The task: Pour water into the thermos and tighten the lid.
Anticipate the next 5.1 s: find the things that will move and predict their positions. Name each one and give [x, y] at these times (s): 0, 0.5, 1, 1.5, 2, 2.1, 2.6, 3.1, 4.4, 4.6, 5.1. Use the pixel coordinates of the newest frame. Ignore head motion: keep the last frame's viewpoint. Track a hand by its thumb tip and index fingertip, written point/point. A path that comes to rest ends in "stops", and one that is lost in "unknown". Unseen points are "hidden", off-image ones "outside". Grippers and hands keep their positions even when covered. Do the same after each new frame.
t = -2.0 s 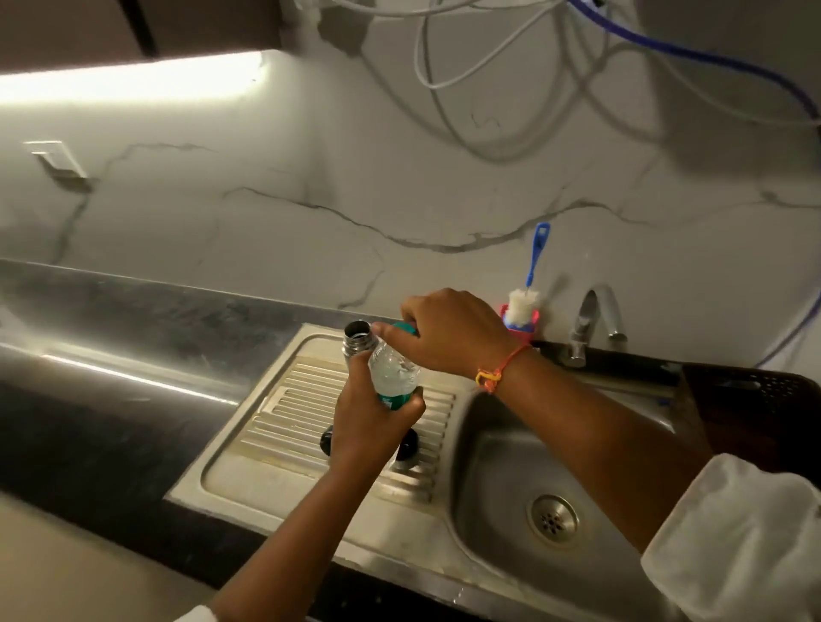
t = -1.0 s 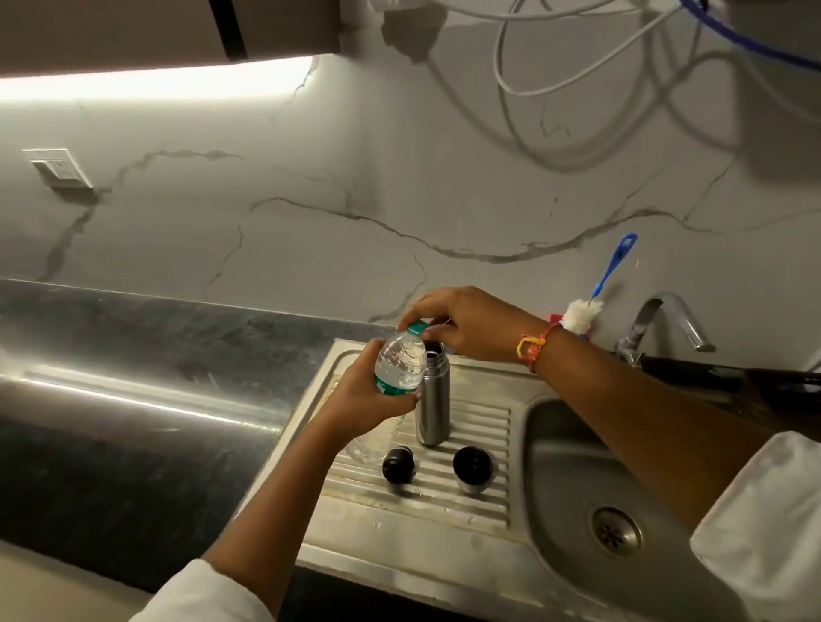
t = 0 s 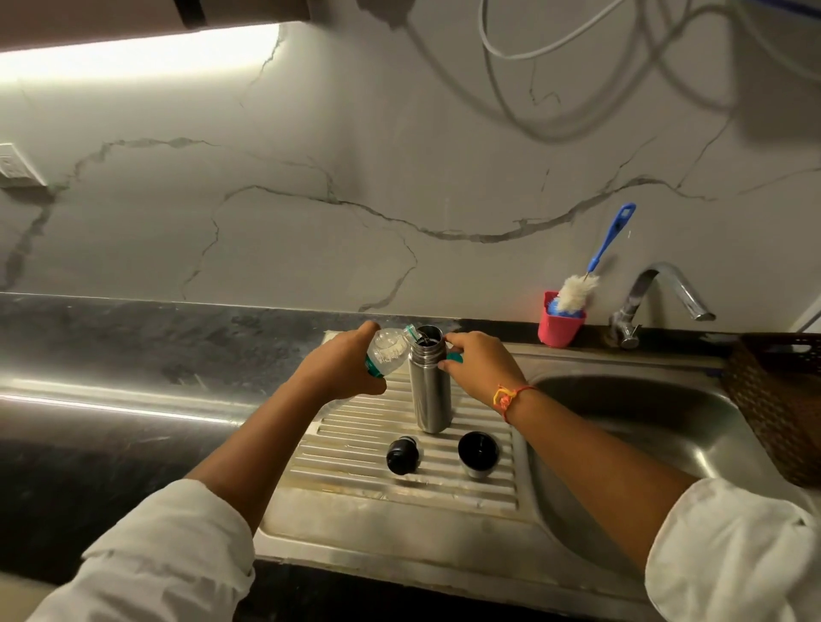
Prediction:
clear plastic water bottle with green label: [376, 360] [373, 352] [371, 347] [358, 345] [350, 341] [348, 340] [345, 335] [343, 332] [339, 326] stops
teal bottle cap: [454, 358] [454, 350] [459, 348] [462, 350] [468, 354] [469, 355] [471, 355] [470, 356] [467, 361] stops
left hand: [382, 387]/[378, 333] [373, 378]/[378, 317] [368, 374]/[377, 314] [365, 366]/[377, 309] [366, 361]/[381, 304] [365, 359]/[381, 303] [362, 351]/[381, 298] [359, 347]/[379, 295] [355, 344]/[378, 292] stops
right hand: [440, 363]/[443, 338] [440, 358]/[444, 328] [448, 353]/[451, 334] [452, 357]/[455, 340] [455, 362]/[459, 342] [455, 362]/[459, 342] [458, 361]/[461, 343] [457, 362]/[459, 344] [456, 367]/[459, 349] stops

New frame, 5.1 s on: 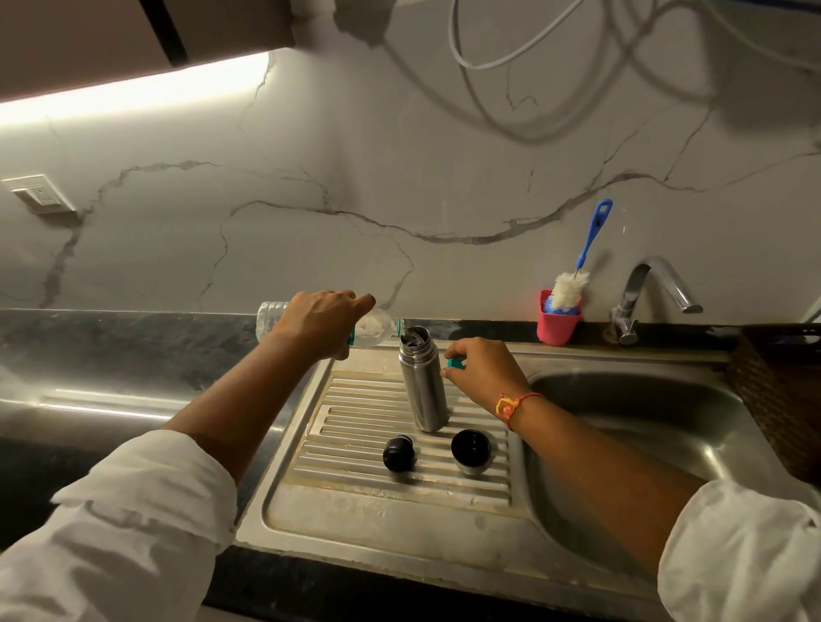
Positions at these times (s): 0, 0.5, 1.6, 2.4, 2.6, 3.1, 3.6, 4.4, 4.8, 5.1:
clear plastic water bottle with green label: [330, 326] [327, 323] [329, 300] [336, 291] [335, 297] [390, 366] [477, 385] [469, 420] [464, 430] [469, 408]
teal bottle cap: [455, 363] [456, 365] [459, 365] [460, 365] [463, 367] [465, 346] [479, 347] [500, 349] [498, 355] [520, 376]
left hand: [344, 344]/[366, 294] [343, 339]/[364, 290] [353, 302]/[381, 276] [355, 299]/[391, 274] [353, 305]/[386, 276] [424, 351]/[380, 327] [512, 377]/[479, 345] [506, 415]/[487, 379] [502, 424]/[489, 389] [488, 418]/[472, 360]
right hand: [443, 369]/[447, 353] [442, 371]/[447, 354] [446, 372]/[451, 354] [448, 370]/[452, 354] [455, 367]/[454, 356] [429, 335]/[430, 344] [503, 318]/[494, 321] [503, 346]/[481, 338] [505, 357]/[486, 344] [501, 361]/[511, 377]

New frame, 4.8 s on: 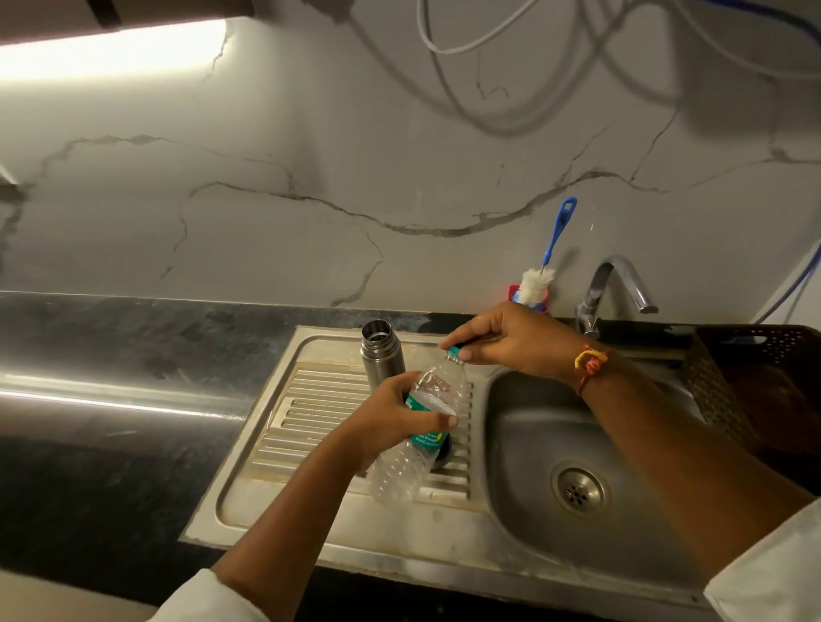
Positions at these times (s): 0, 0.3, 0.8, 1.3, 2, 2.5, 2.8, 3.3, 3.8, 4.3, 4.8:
clear plastic water bottle with green label: [422, 426] [430, 405] [450, 386] [457, 316] [451, 292] stops
teal bottle cap: [455, 353] [477, 374] [471, 335] [474, 281] [460, 260] [455, 253] stops
black thermos stopper: [357, 448] [357, 448] [357, 448] hidden hidden hidden hidden [363, 446] [361, 444] [365, 377] [390, 305]
left hand: [457, 422]/[448, 386] [445, 415]/[432, 356] [476, 391]/[436, 339] [422, 404]/[394, 380] [390, 400]/[359, 374] [387, 401]/[355, 374] [388, 405]/[356, 377] [380, 467]/[356, 426] [376, 453]/[356, 436] [384, 376]/[373, 358] [387, 368]/[363, 330]
right hand: [462, 354]/[445, 341] [459, 358]/[469, 374] [462, 336]/[467, 344] [466, 287]/[479, 287] [452, 266]/[466, 263] [447, 265]/[467, 255] [444, 267]/[472, 256] [417, 379]/[434, 367] [397, 440]/[405, 417] [374, 401]/[362, 352] [378, 317]/[389, 285]

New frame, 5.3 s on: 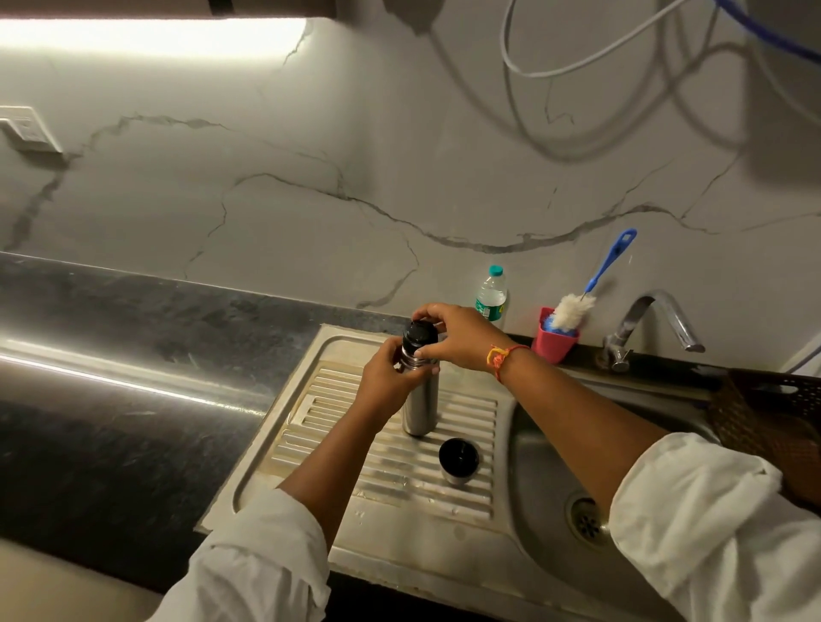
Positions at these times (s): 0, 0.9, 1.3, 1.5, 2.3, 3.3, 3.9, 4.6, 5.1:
steel thermos cup lid with black interior: [458, 460] [458, 460] [458, 460] [458, 460] [458, 460] [457, 459] [468, 370] [417, 343] [418, 345]
left hand: [436, 370]/[417, 348] [436, 370]/[415, 348] [436, 371]/[414, 348] [437, 370]/[415, 352] [426, 372]/[415, 350] [429, 422]/[389, 389] [434, 390]/[391, 346] [439, 375]/[418, 351] [441, 375]/[415, 352]
right hand: [416, 356]/[413, 319] [398, 345]/[429, 336] [413, 355]/[408, 333] [398, 344]/[426, 332] [403, 353]/[422, 325] [447, 484]/[452, 438] [471, 358]/[478, 351] [425, 358]/[401, 318] [392, 330]/[440, 340]

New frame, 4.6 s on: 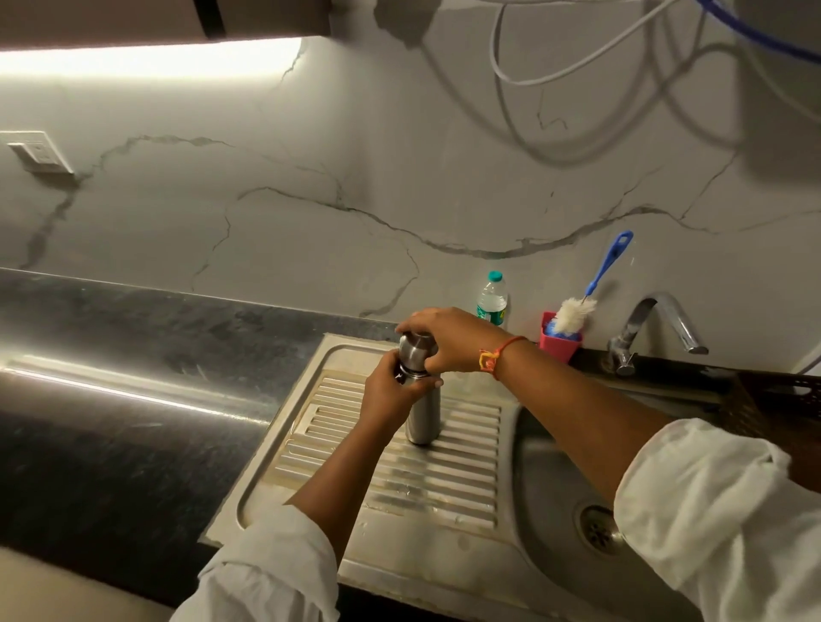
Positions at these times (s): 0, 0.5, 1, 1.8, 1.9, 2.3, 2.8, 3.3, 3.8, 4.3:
stainless steel thermos: [422, 398] [422, 399] [422, 398] [422, 400] [421, 399] [421, 399] [423, 399] [415, 396] [254, 408] [185, 428]
steel thermos cup lid with black interior: [416, 350] [416, 352] [414, 350] [414, 351] [414, 351] [413, 359] [411, 356] [406, 353] [233, 356] [155, 379]
left hand: [439, 382]/[417, 359] [440, 383]/[415, 360] [438, 382]/[413, 362] [442, 383]/[414, 361] [440, 384]/[414, 364] [439, 382]/[413, 361] [433, 381]/[415, 361] [417, 383]/[404, 354] [262, 383]/[246, 359] [194, 403]/[174, 378]
right hand: [424, 365]/[400, 326] [390, 338]/[438, 347] [392, 349]/[424, 345] [397, 351]/[434, 339] [403, 362]/[424, 335] [429, 375]/[398, 346] [407, 374]/[401, 335] [386, 375]/[406, 340] [219, 381]/[249, 348] [138, 406]/[174, 371]

